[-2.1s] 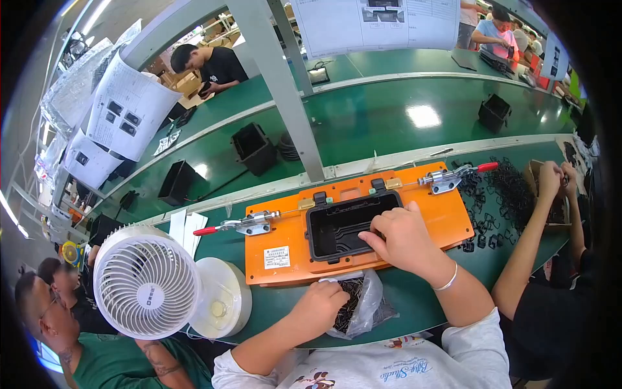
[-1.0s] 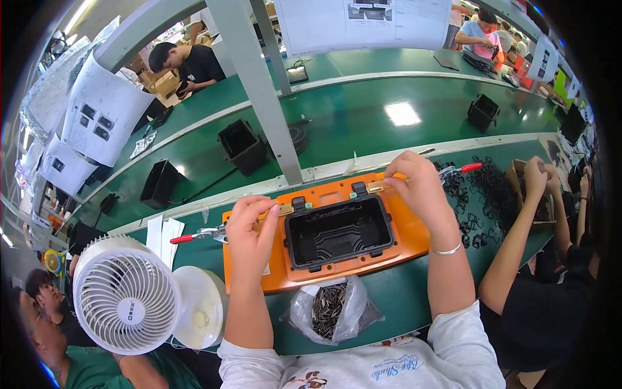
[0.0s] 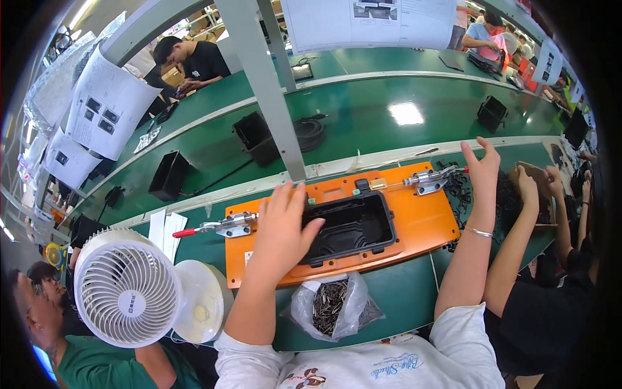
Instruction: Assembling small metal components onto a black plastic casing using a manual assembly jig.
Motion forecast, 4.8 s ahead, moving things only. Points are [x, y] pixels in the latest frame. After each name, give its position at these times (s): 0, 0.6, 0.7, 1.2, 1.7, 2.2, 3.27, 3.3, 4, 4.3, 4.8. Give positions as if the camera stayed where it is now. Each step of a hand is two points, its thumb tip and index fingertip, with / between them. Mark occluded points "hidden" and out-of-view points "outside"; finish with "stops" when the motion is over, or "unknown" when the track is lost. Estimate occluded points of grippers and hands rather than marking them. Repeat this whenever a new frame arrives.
red-handled toggle clamp: [435, 177] [445, 175] [446, 172] [420, 181] [440, 175] stops
red-handled toggle clamp: [222, 227] [222, 227] [222, 227] [222, 227] [226, 222] [217, 222] [226, 218] [234, 215] [248, 209] [250, 212] [218, 220]
left hand: [313, 217]/[299, 182] [369, 208]/[351, 180] [367, 208]/[349, 178] [362, 206]/[344, 170] [188, 223]/[192, 225] [154, 198]/[164, 204] [209, 185]/[206, 202] [227, 183]/[220, 202] [242, 188]/[233, 197] [262, 196]/[250, 203] [189, 186]/[195, 195]
right hand: [464, 144]/[479, 139] [489, 151]/[487, 159] [494, 131]/[490, 144] [415, 132]/[412, 135] [320, 186]/[324, 171] [305, 201]/[306, 192] [309, 218]/[306, 191] [308, 218]/[306, 191] [310, 216]/[307, 189] [311, 214]/[309, 188] [313, 198]/[315, 191]

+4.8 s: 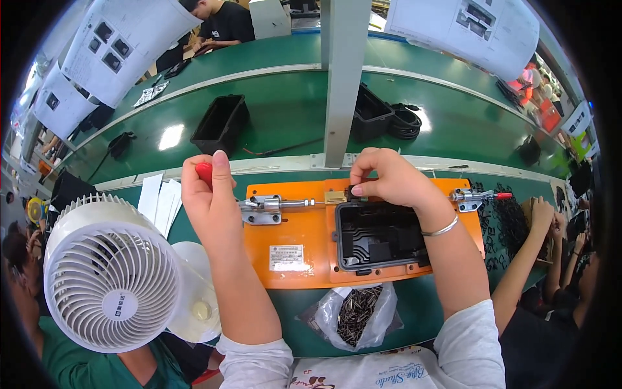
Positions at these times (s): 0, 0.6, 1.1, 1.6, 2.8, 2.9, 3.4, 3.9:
black plastic casing: [382, 234] [382, 234] [389, 232] [406, 224] [440, 274] [442, 275] [470, 272] [486, 272]
left hand: [217, 151]/[221, 165] [219, 173]/[223, 154] [345, 231]/[326, 221] [342, 220]/[323, 222] [378, 302]/[373, 301] [382, 301]/[380, 305] [376, 265]/[364, 248] [361, 237]/[366, 221]
right hand: [357, 192]/[360, 185] [368, 173]/[373, 165] [433, 224]/[447, 216] [442, 211]/[452, 202] [464, 209]/[467, 198] [465, 209]/[470, 199] [490, 227]/[503, 221] [492, 285]/[511, 293]

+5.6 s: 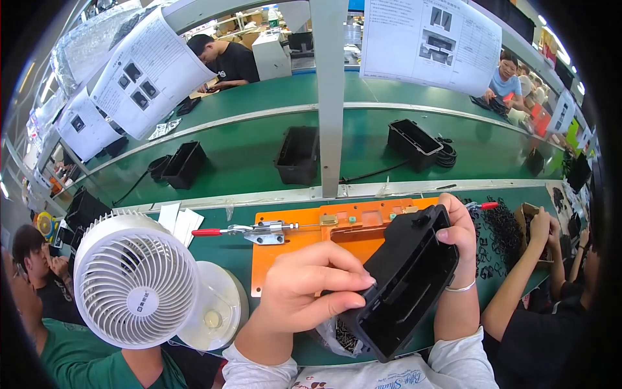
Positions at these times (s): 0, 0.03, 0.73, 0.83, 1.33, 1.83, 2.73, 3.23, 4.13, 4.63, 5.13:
black plastic casing: [400, 280] [401, 279] [430, 185] [439, 150] [445, 150] stops
black plastic casing: [414, 144] [414, 144] [414, 144] [416, 142] [420, 137] [452, 143] [389, 239] [381, 249] [376, 247] stops
small black plastic latch: hidden hidden hidden hidden hidden hidden hidden hidden hidden [484, 225] [397, 236]
left hand: [361, 303]/[367, 281] [361, 300]/[366, 279] [295, 241]/[303, 227] [285, 245]/[293, 231] [252, 245]/[253, 228] [316, 246]/[307, 221] [325, 217]/[332, 203] [333, 231]/[329, 204] [352, 246]/[344, 213] [368, 259]/[368, 234] [383, 252]/[381, 239]
right hand: [438, 232]/[444, 221] [438, 231]/[444, 221] [465, 183]/[466, 181] [471, 167]/[473, 169] [422, 159]/[432, 145] [465, 137]/[465, 134] [406, 274]/[405, 265] [410, 246]/[414, 232] [470, 222]/[472, 221] [486, 210]/[480, 214] [403, 222]/[374, 223]

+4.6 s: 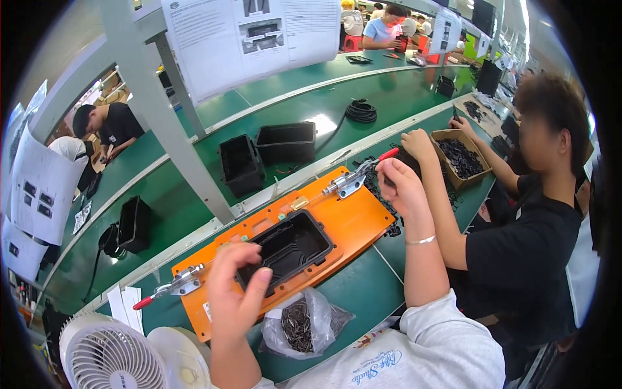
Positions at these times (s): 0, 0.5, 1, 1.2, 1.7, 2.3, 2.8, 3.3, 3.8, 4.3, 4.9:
small black plastic latch: hidden [276, 248] [271, 250] [278, 253] [250, 258] [235, 258] [199, 253] [224, 242] [240, 239] [235, 238] [235, 238]
small black plastic latch: [388, 179] [278, 243] [282, 234] [283, 230] [279, 229] [298, 189] [290, 203] [288, 205] stops
left hand: [267, 272]/[256, 251] [279, 260]/[270, 249] [276, 260]/[267, 237] [281, 263]/[280, 245] [251, 261]/[253, 252] [244, 259]/[242, 252] [208, 255]/[201, 248] [228, 240]/[226, 235] [239, 237]/[236, 236] [234, 238]/[220, 227] [287, 339]/[288, 335]
right hand: [385, 163]/[379, 169] [283, 224]/[259, 236] [283, 237]/[267, 230] [284, 232]/[271, 225] [286, 232]/[277, 222] [300, 199]/[295, 183] [289, 207]/[290, 199] [283, 210]/[285, 187] [280, 250]/[283, 234] [293, 285]/[288, 273] [312, 327]/[309, 323]

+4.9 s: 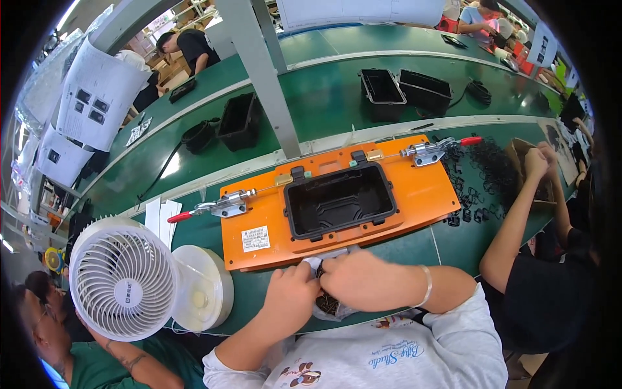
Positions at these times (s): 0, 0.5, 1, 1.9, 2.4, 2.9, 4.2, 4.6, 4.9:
red-handled toggle clamp: [218, 207] [218, 207] [218, 207] [218, 207] [218, 207] [218, 207] [226, 211] [219, 182] [235, 184]
left hand: [312, 294]/[314, 289] [318, 292]/[319, 289] [288, 202]/[289, 200] [365, 177]/[349, 152] [362, 178]/[347, 152] [362, 180]/[348, 148] [164, 206]/[171, 205] [192, 152]/[204, 173] [252, 159]/[245, 181]
right hand: [342, 289]/[341, 284] [381, 157]/[380, 151] [456, 123]/[466, 119] [484, 124]/[478, 131] [472, 98]/[471, 106] [390, 131]/[396, 134] [310, 195]/[301, 163] stops

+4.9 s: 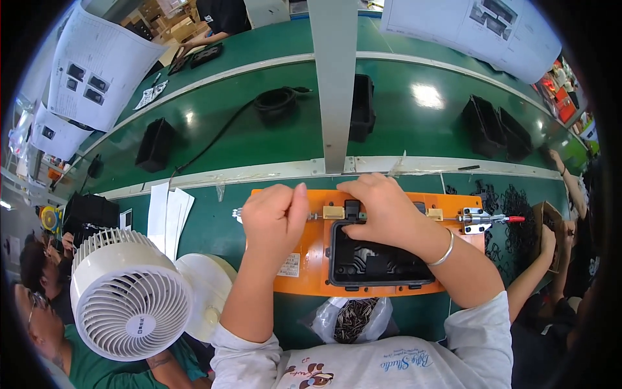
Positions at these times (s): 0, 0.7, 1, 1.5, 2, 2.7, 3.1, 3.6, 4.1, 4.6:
black plastic casing: [381, 254] [377, 254] [377, 254] [377, 254] [383, 253] [480, 111] stops
black plastic casing: [483, 124] [483, 124] [483, 124] [483, 124] [483, 124] [510, 126] [503, 127] [449, 141] [419, 172] [419, 172]
black plastic casing: [363, 107] [363, 107] [363, 107] [363, 107] [363, 107] [363, 107] [363, 107] [363, 107] [412, 102] [470, 143]
red-handled toggle clamp: [272, 212] [243, 222] [244, 225] [247, 226] [240, 225] stops
left hand: [297, 185]/[285, 210] [182, 183]/[203, 213] [177, 195]/[204, 215] [157, 205]/[181, 205] [343, 249]/[323, 239] [354, 241]/[338, 234] [353, 239]/[341, 232] [357, 240]/[343, 229] [357, 243]/[345, 222] [390, 270]/[331, 187]
right hand: [350, 228]/[346, 192] [355, 215]/[365, 204] [354, 216]/[363, 205] [360, 217]/[365, 207] [423, 246]/[439, 219] [491, 126]/[499, 131] [515, 140]/[515, 137] [467, 168]/[466, 157] [424, 125]/[422, 116] [417, 187]/[431, 189]

